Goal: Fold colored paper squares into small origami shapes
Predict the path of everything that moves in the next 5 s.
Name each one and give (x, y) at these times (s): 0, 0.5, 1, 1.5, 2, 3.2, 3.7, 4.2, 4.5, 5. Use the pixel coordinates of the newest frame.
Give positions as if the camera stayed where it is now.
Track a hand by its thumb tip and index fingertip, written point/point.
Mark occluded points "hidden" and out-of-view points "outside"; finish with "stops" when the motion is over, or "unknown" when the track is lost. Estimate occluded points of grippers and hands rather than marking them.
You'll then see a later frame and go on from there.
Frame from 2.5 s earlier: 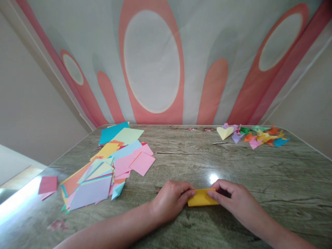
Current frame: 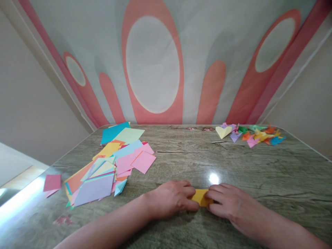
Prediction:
yellow origami paper: (200, 198) (200, 197) (199, 198) (197, 196) (199, 186) (201, 202) (199, 191) (200, 194) stops
left hand: (193, 209)/(191, 210) (188, 210)/(184, 213) (180, 205)/(179, 213) (194, 205)/(199, 184) (199, 194)/(194, 190) (197, 190)/(197, 187) (200, 189)/(201, 189) (205, 195)/(204, 194) (206, 198)/(207, 194) (207, 200)/(206, 196)
right hand: (211, 210)/(215, 217) (215, 209)/(221, 221) (218, 204)/(222, 221) (213, 190)/(205, 190) (204, 194)/(203, 193) (217, 201)/(204, 200) (205, 194)/(206, 200) (205, 192)/(210, 199) (205, 192)/(210, 197) (205, 190)/(208, 196)

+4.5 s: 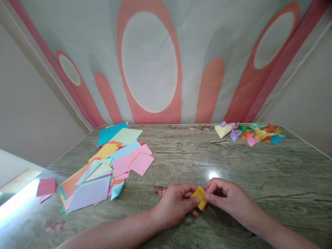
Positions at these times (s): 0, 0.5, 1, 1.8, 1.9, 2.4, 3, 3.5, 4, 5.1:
yellow origami paper: (200, 197) (200, 197) (201, 198) (201, 205) (202, 204) (202, 203) (202, 200) (201, 195) (200, 193) (201, 196)
left hand: (206, 201)/(206, 196) (206, 203)/(206, 199) (205, 201)/(205, 201) (199, 197)/(200, 204) (199, 197)/(200, 204) (198, 196)/(198, 203) (197, 194)/(197, 203) (196, 191)/(196, 199) (195, 187)/(194, 194) (197, 191)/(200, 191)

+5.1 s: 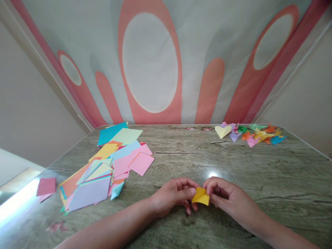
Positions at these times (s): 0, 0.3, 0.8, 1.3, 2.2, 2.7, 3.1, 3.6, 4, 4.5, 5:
yellow origami paper: (201, 196) (199, 197) (200, 202) (200, 196) (198, 190) (196, 187) (196, 188) (199, 189) stops
left hand: (197, 191)/(200, 192) (201, 197)/(199, 195) (197, 194)/(196, 196) (195, 195)/(194, 198) (197, 185)/(190, 185) (205, 200)/(207, 191) (203, 200)/(207, 187) (205, 203)/(210, 188) (204, 205)/(209, 185) (204, 203)/(210, 189) (196, 191)/(199, 182)
right hand: (206, 195)/(211, 199) (206, 198)/(211, 204) (202, 196)/(205, 197) (203, 200)/(204, 202) (207, 199)/(203, 201) (202, 206)/(200, 203) (202, 204)/(200, 195) (206, 203)/(204, 189) (206, 203)/(203, 189) (210, 201)/(203, 189) (209, 190)/(209, 192)

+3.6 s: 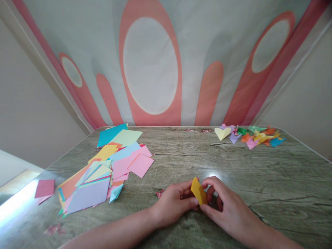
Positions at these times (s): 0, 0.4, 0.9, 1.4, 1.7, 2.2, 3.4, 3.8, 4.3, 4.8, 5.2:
yellow origami paper: (198, 192) (199, 192) (199, 192) (199, 191) (198, 188) (197, 197) (203, 192) (203, 191) (201, 185) (197, 190) (199, 192)
left hand: (204, 206)/(210, 190) (204, 208)/(209, 187) (204, 205)/(210, 192) (196, 194)/(199, 184) (190, 187)/(183, 162) (190, 193)/(196, 193) (194, 197)/(198, 195) (195, 200)/(197, 197) (194, 194)/(182, 199) (201, 201)/(194, 189) (203, 203)/(194, 203)
right hand: (205, 206)/(204, 191) (206, 206)/(203, 191) (210, 204)/(203, 192) (209, 192)/(208, 194) (212, 184)/(209, 181) (215, 201)/(197, 195) (219, 199)/(207, 196) (216, 201)/(209, 199) (209, 194)/(214, 198) (207, 195)/(211, 189) (204, 196)/(209, 204)

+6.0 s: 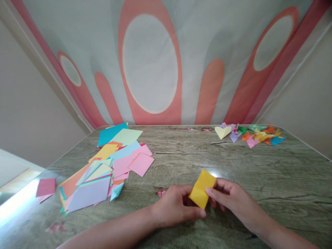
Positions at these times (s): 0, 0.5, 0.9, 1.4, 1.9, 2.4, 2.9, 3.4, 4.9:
yellow origami paper: (202, 189) (197, 195) (199, 195) (202, 204) (200, 203) (196, 204) (196, 209) (196, 205) (200, 196)
left hand: (208, 216)/(205, 206) (202, 194)/(192, 199) (205, 199)/(202, 199) (204, 198)/(198, 204) (203, 197)/(201, 204) (199, 192)/(203, 203) (197, 193)/(198, 202) (197, 194)/(194, 203) (200, 191)/(194, 196)
right hand: (206, 190)/(206, 196) (202, 200)/(207, 208) (205, 192)/(207, 201) (203, 196)/(212, 205) (205, 195)/(205, 199) (206, 199)/(197, 194) (206, 202)/(195, 197) (209, 192)/(199, 188) (209, 203)/(200, 192)

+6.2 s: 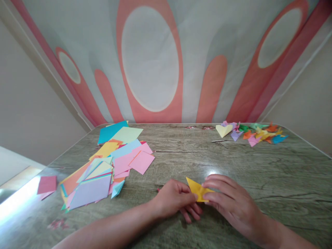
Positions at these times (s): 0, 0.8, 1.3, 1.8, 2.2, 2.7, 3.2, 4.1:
left hand: (202, 198)/(200, 209) (206, 199)/(204, 208) (207, 203)/(202, 213) (206, 198)/(202, 208) (205, 198)/(201, 204) (207, 203)/(202, 208) (205, 202)/(199, 210) (195, 196)/(191, 165)
right hand: (211, 201)/(205, 199) (205, 192)/(210, 198) (202, 199)/(203, 199) (205, 191)/(212, 199) (205, 190)/(213, 198) (204, 194)/(212, 203) (203, 203)/(210, 212) (207, 192)/(211, 196)

